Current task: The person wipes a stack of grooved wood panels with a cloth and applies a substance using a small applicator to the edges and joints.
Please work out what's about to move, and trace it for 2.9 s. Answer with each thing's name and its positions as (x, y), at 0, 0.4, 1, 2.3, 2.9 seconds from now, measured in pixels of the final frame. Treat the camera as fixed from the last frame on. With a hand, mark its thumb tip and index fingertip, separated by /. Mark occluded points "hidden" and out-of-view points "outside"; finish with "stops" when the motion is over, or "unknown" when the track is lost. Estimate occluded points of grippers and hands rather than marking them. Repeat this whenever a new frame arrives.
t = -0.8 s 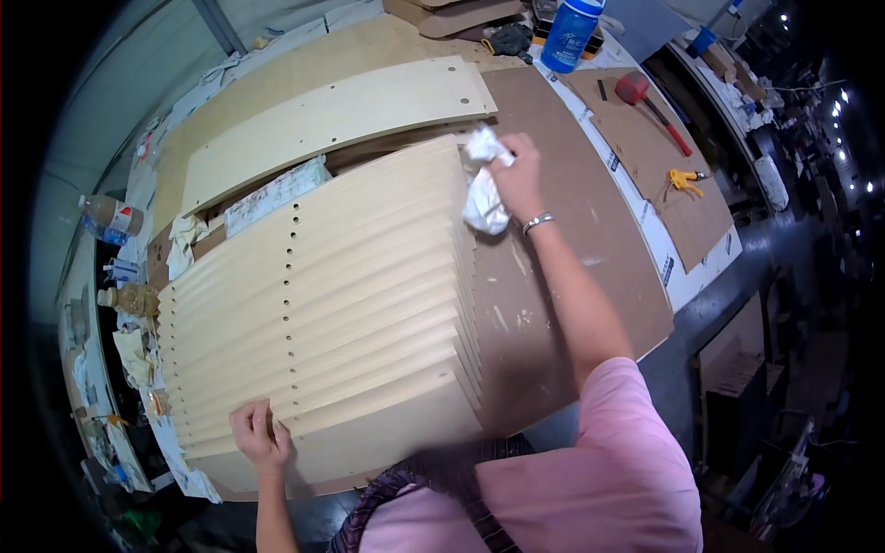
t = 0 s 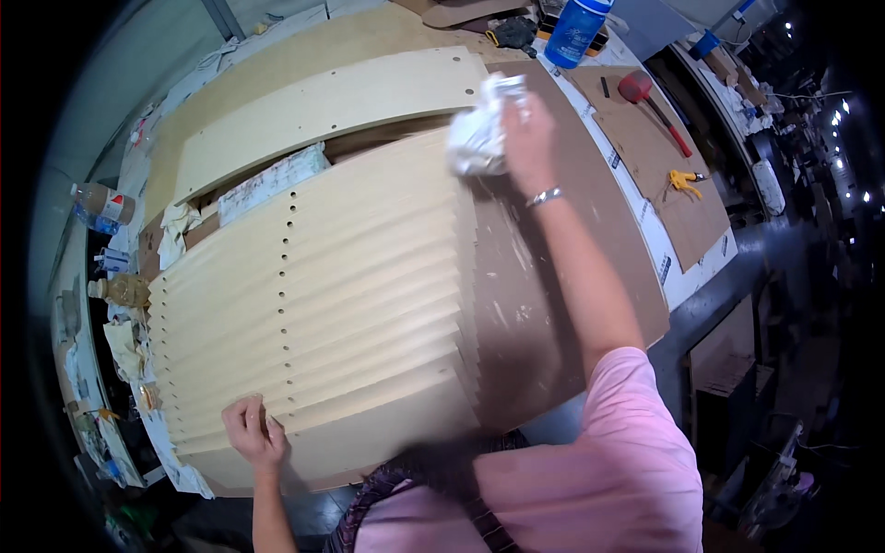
white cloth: (480, 134) (502, 171) (368, 326) (265, 320) (337, 287)
thin putty-coated applicator blade: hidden hidden hidden (223, 360) (475, 255)
left hand: (271, 415)/(258, 394) (270, 415)/(259, 394) (213, 414)/(202, 403) (224, 386)/(222, 379) (340, 348)/(328, 315)
right hand: (495, 114)/(500, 116) (522, 141)/(519, 148) (372, 375)/(363, 359) (262, 380)/(250, 361) (477, 270)/(463, 276)

